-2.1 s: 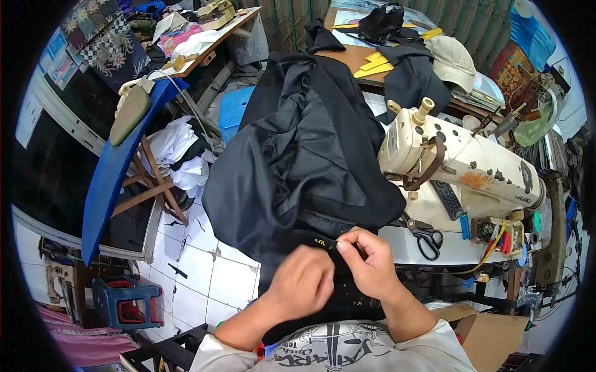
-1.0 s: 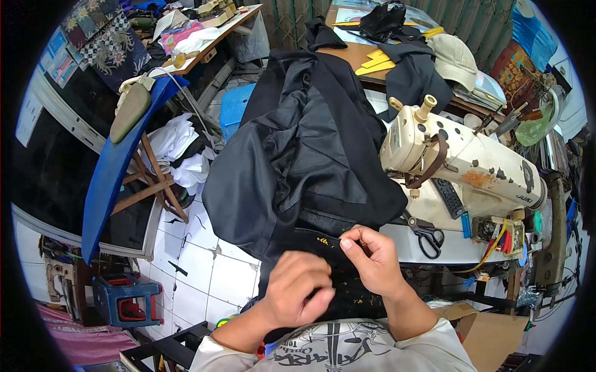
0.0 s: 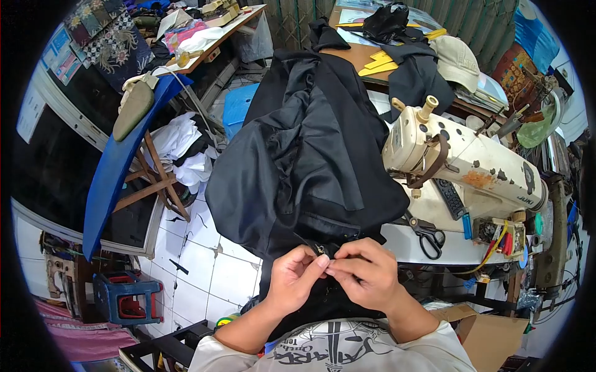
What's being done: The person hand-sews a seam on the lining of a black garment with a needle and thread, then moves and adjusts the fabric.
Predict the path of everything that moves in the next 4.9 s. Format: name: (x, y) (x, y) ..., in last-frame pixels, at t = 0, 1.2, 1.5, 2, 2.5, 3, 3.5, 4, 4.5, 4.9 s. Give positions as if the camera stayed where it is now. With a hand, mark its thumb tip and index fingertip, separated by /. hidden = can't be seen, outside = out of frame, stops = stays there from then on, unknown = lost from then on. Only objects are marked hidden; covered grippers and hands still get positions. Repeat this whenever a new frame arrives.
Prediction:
left hand: (320, 259)/(327, 261) (313, 253)/(327, 251) (314, 254)/(328, 252) (314, 253)/(326, 252) (306, 243)/(320, 241) (315, 250)/(328, 248) (329, 252)/(331, 254) (321, 255)/(323, 253) (311, 258)/(312, 257) (311, 258)/(308, 258)
right hand: (331, 268)/(333, 262) (340, 253)/(349, 233) (340, 249)/(351, 235) (340, 253)/(345, 245) (346, 263)/(353, 254) (339, 248)/(344, 241) (342, 247)/(349, 243) (343, 258)/(351, 250) (372, 236)/(369, 243) (315, 258)/(323, 245)

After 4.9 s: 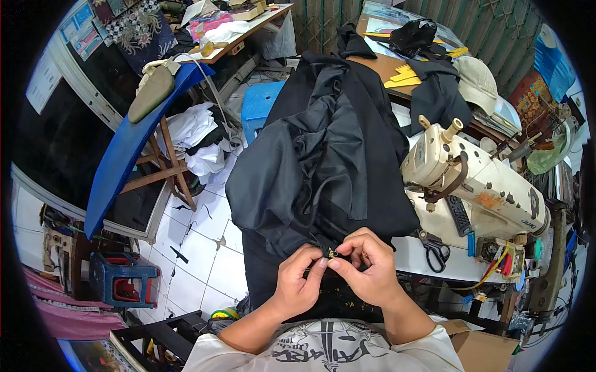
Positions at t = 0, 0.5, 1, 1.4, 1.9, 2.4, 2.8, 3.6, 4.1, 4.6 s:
left hand: (326, 260)/(324, 260) (335, 257)/(333, 256) (322, 250)/(322, 260) (325, 240)/(330, 251) (327, 244)/(331, 253) (327, 246)/(327, 256) (330, 246)/(328, 257) (334, 246)/(334, 257) (340, 247)/(340, 258) (330, 242)/(332, 248)
right hand: (331, 260)/(341, 249) (347, 245)/(354, 248) (370, 249)/(366, 245) (354, 261)/(351, 250) (354, 261)/(352, 250) (353, 256)/(351, 246) (354, 257)/(350, 244) (354, 253)/(354, 247) (355, 253)/(359, 254) (359, 258)/(361, 251)

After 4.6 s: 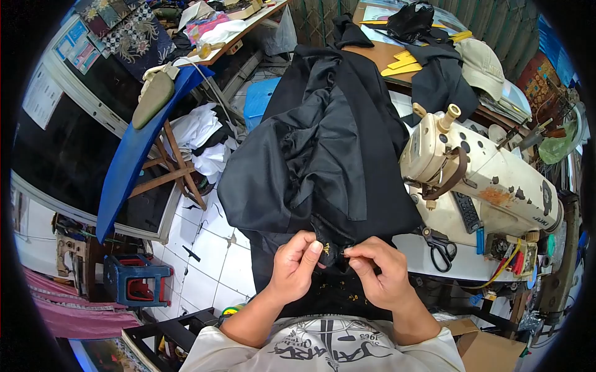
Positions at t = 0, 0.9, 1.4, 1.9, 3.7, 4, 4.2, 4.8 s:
left hand: (319, 243)/(323, 249) (324, 254)/(324, 250) (324, 253)/(324, 251) (325, 253)/(323, 252) (326, 259)/(326, 255) (326, 254)/(326, 252) stops
right hand: (349, 260)/(349, 253) (343, 263)/(338, 251) (342, 261)/(337, 249) (342, 261)/(337, 250) (343, 267)/(339, 255) (343, 264)/(339, 251) stops

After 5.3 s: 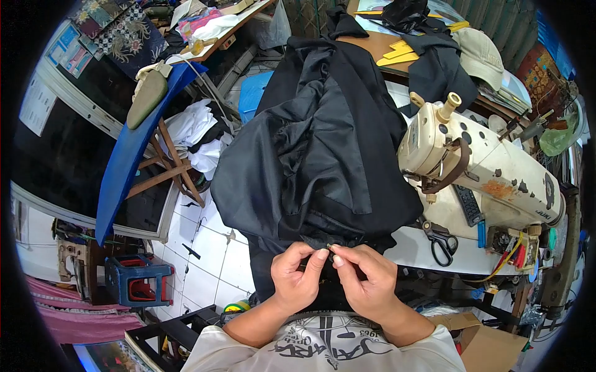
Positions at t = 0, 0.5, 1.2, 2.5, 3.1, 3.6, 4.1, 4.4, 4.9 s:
left hand: (323, 251)/(322, 250) (323, 253)/(324, 251) (327, 248)/(323, 247) (311, 246)/(308, 250) (322, 251)/(317, 251) (331, 245)/(330, 250) (334, 245)/(324, 259) (318, 241)/(320, 255) (321, 244)/(324, 251)
right hand: (337, 258)/(335, 246) (338, 258)/(338, 249) (341, 257)/(342, 253) (354, 233)/(361, 236) (334, 248)/(341, 239) (346, 240)/(352, 238) (339, 249)/(346, 247) (357, 239)/(362, 241) (350, 253)/(347, 243)

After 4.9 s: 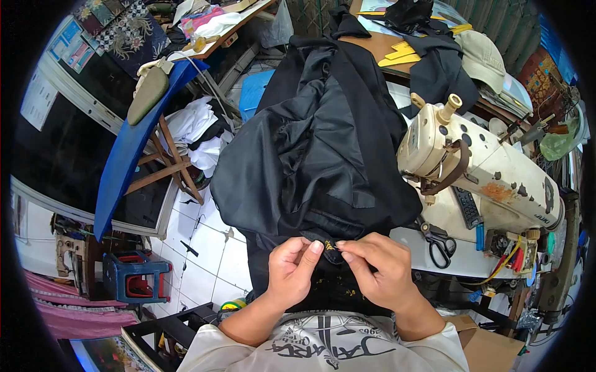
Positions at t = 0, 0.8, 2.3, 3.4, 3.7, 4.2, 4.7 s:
left hand: (318, 244)/(321, 251) (325, 246)/(319, 256) (325, 246)/(322, 261) (328, 249)/(327, 259) stops
right hand: (347, 253)/(344, 243) (347, 254)/(344, 246) (345, 256)/(343, 249) (350, 263)/(352, 258) (352, 260)/(349, 252) (351, 260)/(346, 252) (347, 259)/(344, 251)

